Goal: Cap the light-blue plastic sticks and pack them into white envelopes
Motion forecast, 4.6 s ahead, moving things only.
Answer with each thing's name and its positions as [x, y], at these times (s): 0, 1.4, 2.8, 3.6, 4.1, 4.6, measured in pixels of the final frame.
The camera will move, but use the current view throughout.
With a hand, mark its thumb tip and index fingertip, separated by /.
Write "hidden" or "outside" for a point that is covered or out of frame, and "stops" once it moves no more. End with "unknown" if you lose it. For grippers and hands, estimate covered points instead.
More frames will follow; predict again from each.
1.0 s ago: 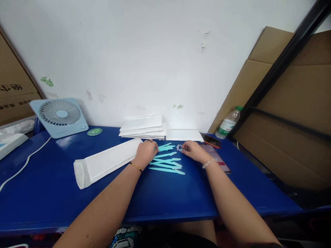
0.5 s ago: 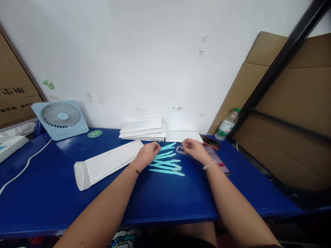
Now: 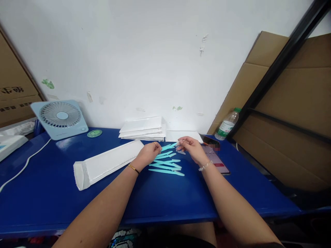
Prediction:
left hand: [159, 149]/[160, 152] [164, 159]/[163, 161] [165, 146]/[163, 150] [165, 152]/[164, 150] [160, 151]/[159, 153] [160, 150]/[160, 152]
right hand: [180, 142]/[179, 142] [181, 148]/[181, 147] [184, 139]/[183, 140] [184, 146]/[184, 147] [184, 152]/[184, 151] [181, 150]/[180, 150]

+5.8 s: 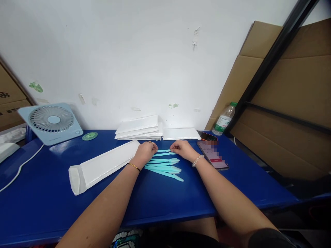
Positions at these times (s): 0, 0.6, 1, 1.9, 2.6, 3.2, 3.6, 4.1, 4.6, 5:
white padded envelope: [104, 165] [104, 165] [104, 165] [116, 173] [159, 162] [175, 150] [167, 159] [155, 167] [161, 161] [186, 116]
bunch of light-blue plastic sticks: [164, 165] [169, 167] [177, 163] [195, 157] [193, 158] [246, 130] [195, 119] hidden hidden hidden
left hand: [155, 150]/[157, 152] [165, 171]/[165, 168] [177, 169]/[174, 167] [128, 158]/[124, 155] [156, 171]/[138, 135] [172, 159]/[174, 143] [180, 157]/[173, 135] [161, 153]/[167, 138] [164, 145]/[168, 140] [124, 131]/[130, 127]
right hand: [172, 150]/[171, 150] [175, 172]/[172, 167] [183, 170]/[173, 153] [185, 152]/[183, 151] [178, 155]/[188, 158] [239, 114]/[230, 126] [182, 115]/[177, 121] [167, 127]/[160, 117] [173, 142]/[172, 136] [206, 105]/[205, 109]

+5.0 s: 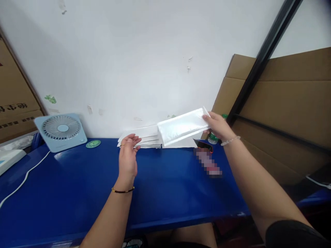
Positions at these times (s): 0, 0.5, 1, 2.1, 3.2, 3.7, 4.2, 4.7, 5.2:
white padded envelope: [184, 127] [181, 140] stops
white padded envelope: [140, 132] [140, 132] [137, 134] [129, 140] [127, 162] stops
bunch of light-blue plastic sticks: hidden hidden hidden [158, 166] [161, 172] stops
left hand: [132, 139]/[136, 135] [136, 143]/[138, 141] [135, 143]/[138, 143] [134, 129]/[124, 123] [153, 159]/[150, 154] [161, 169]/[161, 166] [164, 160]/[161, 163] [167, 158]/[164, 156] [166, 160]/[163, 162]
right hand: [200, 118]/[199, 121] [174, 132]/[176, 126] [156, 136]/[152, 136] [157, 172]/[155, 163] [171, 166]/[171, 164] [168, 168]/[168, 167] [176, 157]/[175, 157] [177, 155]/[176, 156] [174, 158]/[175, 160]

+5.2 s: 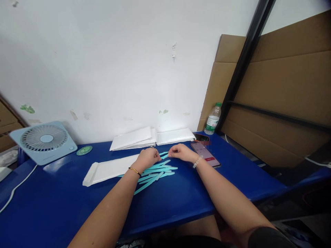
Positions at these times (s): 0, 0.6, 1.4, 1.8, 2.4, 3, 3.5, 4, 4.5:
left hand: [160, 159]/[158, 160] [161, 164]/[158, 165] [159, 167]/[158, 167] [162, 161]/[159, 159] [159, 164]/[157, 161] [159, 160]/[156, 157] [160, 169]/[160, 170] [137, 177]/[139, 175] [153, 164]/[151, 159]
right hand: [169, 155]/[170, 157] [169, 162]/[171, 161] [169, 164]/[170, 165] [173, 169]/[174, 165] [170, 161]/[172, 160] [171, 160]/[172, 158] [173, 164]/[173, 165] [159, 167]/[160, 167] [165, 155]/[165, 153]

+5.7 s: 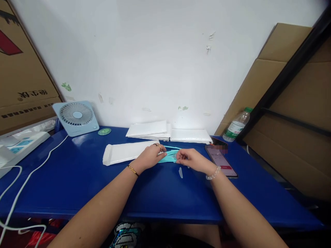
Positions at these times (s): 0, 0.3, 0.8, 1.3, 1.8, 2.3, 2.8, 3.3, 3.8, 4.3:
left hand: [167, 154]/[165, 154] [168, 155]/[164, 161] [167, 152]/[162, 158] [166, 153]/[163, 158] [169, 162]/[166, 164] [165, 159]/[163, 162] [166, 152]/[165, 155] [164, 151]/[163, 154] [167, 159]/[165, 161] [164, 160]/[162, 162]
right hand: [176, 162]/[177, 163] [180, 154]/[181, 154] [185, 144]/[185, 149] [182, 149]/[180, 148] [183, 162]/[180, 160] [183, 166]/[181, 165] [184, 147]/[182, 146] [184, 149]/[181, 147] [181, 155]/[179, 156] [187, 162]/[188, 163]

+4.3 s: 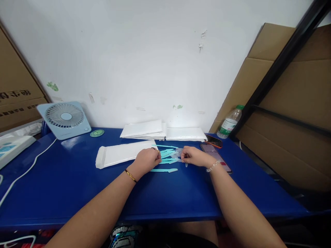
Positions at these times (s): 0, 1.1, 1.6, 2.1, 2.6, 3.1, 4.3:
left hand: [160, 160]/[158, 162] [162, 149]/[161, 154] [161, 147]/[160, 155] [164, 150]/[160, 158] [164, 161]/[163, 162] [164, 161]/[164, 160] [162, 150]/[160, 152]
right hand: [183, 160]/[184, 161] [181, 147]/[180, 145] [182, 146]/[181, 145] [178, 151]/[175, 151] [187, 162]/[186, 161] [185, 158]/[186, 158] [183, 145]/[179, 142]

